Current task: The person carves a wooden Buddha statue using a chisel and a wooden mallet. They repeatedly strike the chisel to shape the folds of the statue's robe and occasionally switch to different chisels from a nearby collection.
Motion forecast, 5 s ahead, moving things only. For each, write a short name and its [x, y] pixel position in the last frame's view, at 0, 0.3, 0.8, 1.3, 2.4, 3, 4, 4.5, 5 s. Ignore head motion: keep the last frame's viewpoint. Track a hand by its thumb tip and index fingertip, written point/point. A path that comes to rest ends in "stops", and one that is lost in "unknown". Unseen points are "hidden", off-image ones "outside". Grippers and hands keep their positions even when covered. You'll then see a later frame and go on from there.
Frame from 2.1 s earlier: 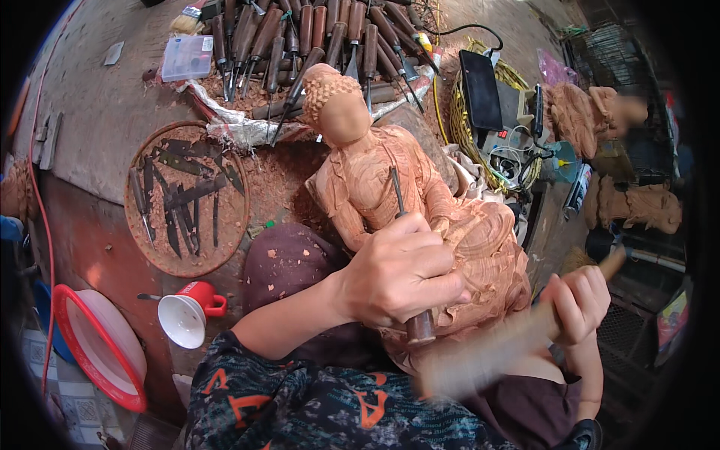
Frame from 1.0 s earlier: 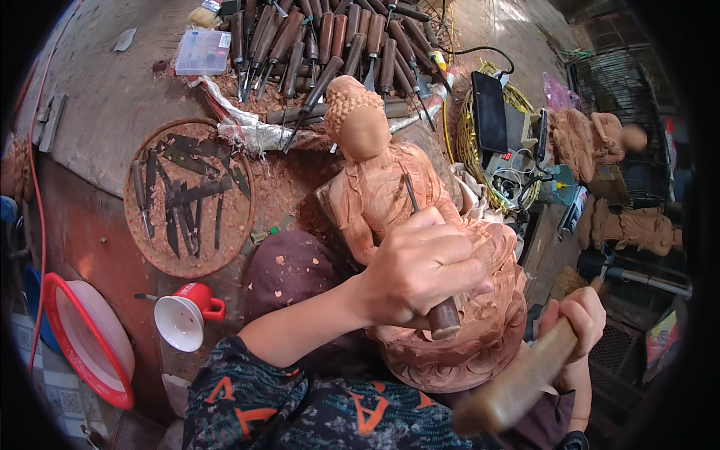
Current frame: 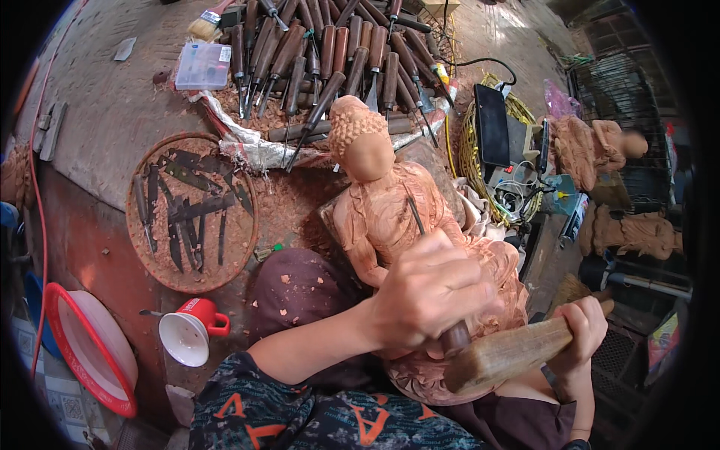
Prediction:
flat wooden mallet: [518, 352] [525, 359] [511, 346] [539, 294] [535, 282] [535, 280] [540, 275] [532, 277] [532, 275]
narrow wooden-handled chisel: [436, 277] [438, 275] [431, 263] [250, 70] hidden hidden hidden hidden hidden
left hand: [493, 315]/[484, 295] [495, 303]/[490, 284] [489, 287]/[492, 269] [275, 51]/[263, 17] [298, 37]/[310, 20] [288, 113]/[272, 101] [327, 146]/[325, 135] [294, 109]/[295, 104] [274, 69]/[274, 65]
right hand: [554, 318]/[566, 316] [554, 313]/[565, 312] [530, 320]/[547, 310] [520, 313]/[539, 294] [518, 311]/[536, 296] [520, 312]/[538, 293] [515, 310]/[536, 284] [517, 312]/[534, 289] [517, 307]/[535, 290]

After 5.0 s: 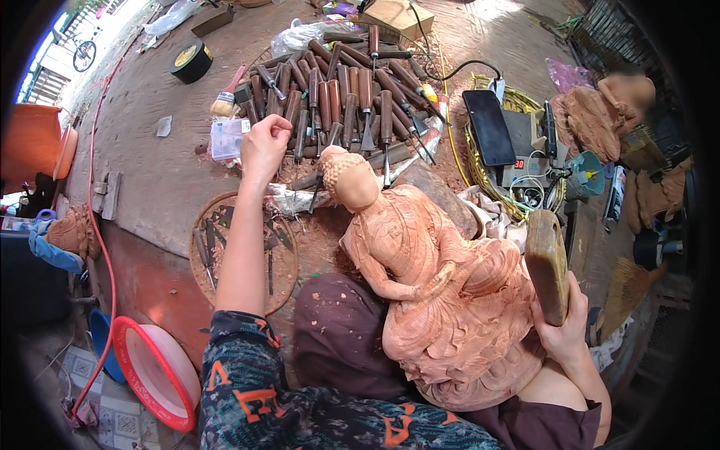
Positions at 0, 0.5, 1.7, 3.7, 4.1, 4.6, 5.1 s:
flat wooden mallet: [547, 268] [549, 265] [558, 258] [528, 379] [520, 372] [530, 369] [519, 328]
curved wooden-handled gouge: hidden hidden hidden [411, 277] [413, 275] [415, 270] [418, 263]
left hand: [285, 131]/[286, 128] [314, 141]/[314, 133] [295, 145]/[292, 141] [459, 284]/[442, 282] [463, 282]/[431, 286] [463, 266]/[434, 275] [459, 252]/[443, 263]
right hand: [537, 305]/[552, 283] [538, 301]/[552, 283] [540, 307]/[561, 270] [547, 305]/[554, 293] [552, 296]/[556, 290] [554, 292]/[561, 284] [553, 290]/[565, 273]

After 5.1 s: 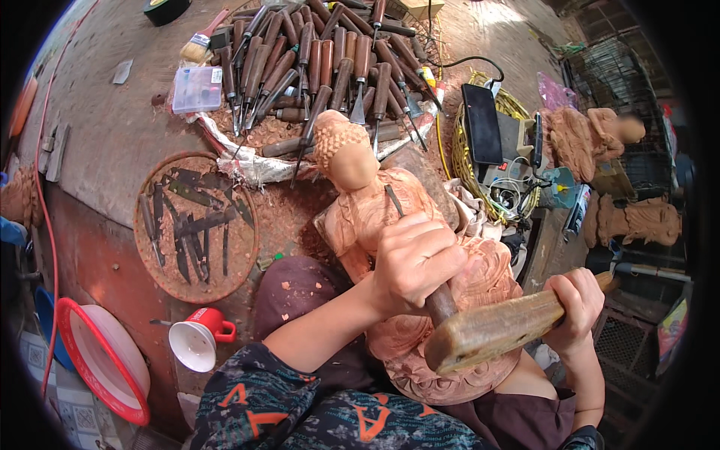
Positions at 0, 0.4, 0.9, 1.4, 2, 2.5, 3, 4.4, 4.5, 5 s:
flat wooden mallet: [506, 328] [503, 330] [481, 378] [466, 383] [461, 386] [459, 383] [463, 364] [467, 333] [464, 359] [467, 329]
curved wooden-handled gouge: [421, 259] [421, 258] [396, 259] [384, 256] [377, 247] [375, 257] [382, 258] [400, 247] [401, 247] [409, 244]
left hand: [466, 252]/[449, 263] [464, 252]/[451, 262] [445, 253]/[424, 265] [410, 293]/[399, 262] [405, 313]/[396, 272] [382, 281]/[387, 260] [394, 275]/[396, 255] [406, 229]/[411, 231] [410, 226]/[411, 226] [416, 235]/[416, 228]
right hand: [540, 296]/[555, 283] [537, 302]/[551, 285] [513, 337]/[519, 324] [493, 345]/[495, 339] [494, 341]/[496, 335] [494, 343]/[496, 332] [510, 323]/[517, 305] [516, 322]/[524, 287] [516, 323]/[527, 287] [516, 315]/[521, 280]

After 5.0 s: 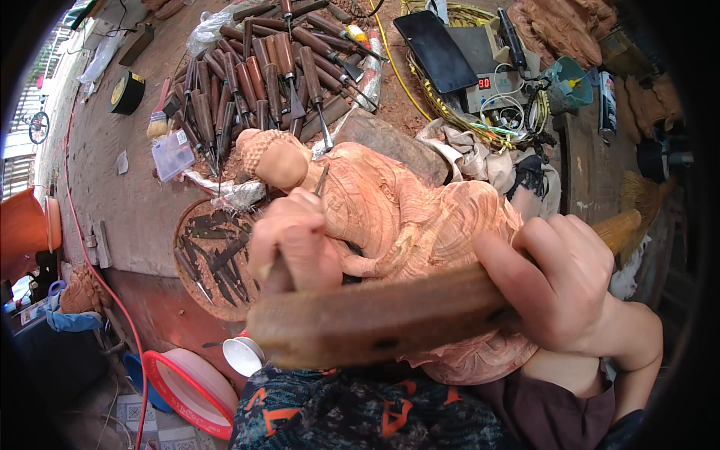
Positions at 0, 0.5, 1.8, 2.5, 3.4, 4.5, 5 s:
flat wooden mallet: [422, 312] [425, 346] [426, 347] [589, 303] [603, 289] [550, 283] [569, 299]
curved wooden-handled gouge: [296, 238] [269, 239] [299, 195] [427, 207] [438, 218] [432, 210] [430, 208]
left hand: [294, 229]/[309, 218] [231, 267]/[257, 222] [342, 121]/[342, 133] [475, 247]/[479, 206] [489, 276]/[485, 240] [480, 266]/[475, 230] [485, 256]/[468, 229]
right hand: [508, 279]/[490, 234] [484, 301]/[470, 282] [489, 298]/[481, 278] [529, 261]/[558, 234] [538, 255]/[561, 230] [550, 193]/[561, 196] [550, 202]/[566, 203]

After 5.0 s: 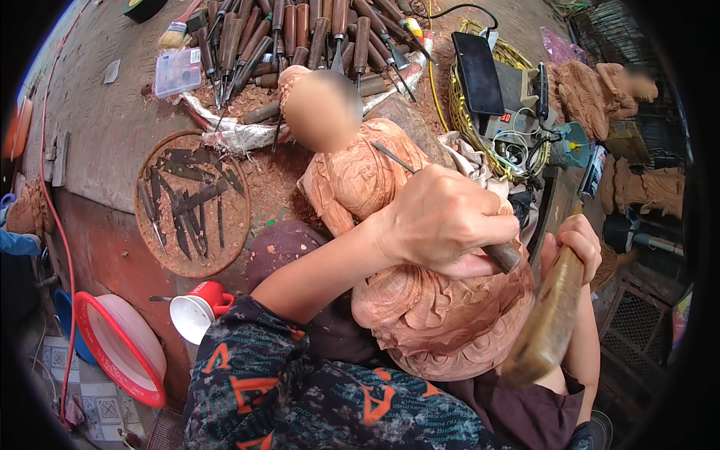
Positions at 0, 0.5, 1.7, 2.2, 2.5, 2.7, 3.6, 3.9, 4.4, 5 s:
flat wooden mallet: [549, 313] [548, 295] [534, 315] [512, 341] [533, 307] [530, 312] [531, 293] [538, 292] [536, 294] [537, 304]
curved wooden-handled gouge: [448, 206] [446, 202] [440, 230] [398, 138] [297, 15] [300, 15] [316, 15] stops
flared wooden-handled chisel: [208, 63] [208, 63] [208, 63] [208, 63] [208, 63] [208, 63] hidden hidden [208, 60] outside
left hand: [493, 260]/[489, 233] [489, 259]/[488, 226] [476, 293]/[471, 263] [432, 142]/[451, 119] [296, 27]/outside [337, 18]/outside [236, 44]/[241, 45] [231, 65]/[235, 68] [211, 63]/[204, 51] [260, 4]/outside
right hand: [547, 232]/[563, 235] [547, 231]/[559, 229] [545, 242]/[559, 242] [529, 261]/[544, 263] [518, 260]/[539, 256] stops

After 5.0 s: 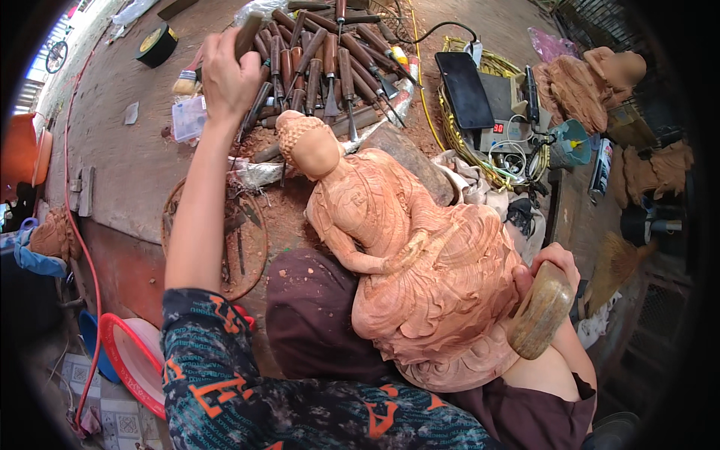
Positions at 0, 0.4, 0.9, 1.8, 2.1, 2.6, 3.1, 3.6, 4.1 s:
flat wooden mallet: [540, 309] [599, 262] [529, 352] [523, 349] [536, 348] [549, 342] [570, 328] [526, 303] [527, 285]
flared wooden-handled chisel: [234, 51] [447, 241] [435, 250] [430, 247] [432, 240] [436, 243] [434, 229] [444, 231] [440, 222]
left hand: [252, 54]/[243, 31] [474, 290]/[506, 259] [460, 302]/[486, 272] [460, 292]/[477, 262] [463, 279]/[478, 253] [467, 283]/[485, 255] [473, 265]/[487, 232] [476, 276]/[494, 240] [475, 262]/[493, 230]
right hand: [517, 268]/[538, 261] [540, 253]/[558, 245] [532, 267]/[549, 268] [540, 257]/[552, 262] [544, 254]/[558, 256] [545, 256]/[560, 255] [537, 258]/[556, 245] [540, 251]/[555, 246] [544, 247]/[559, 241]

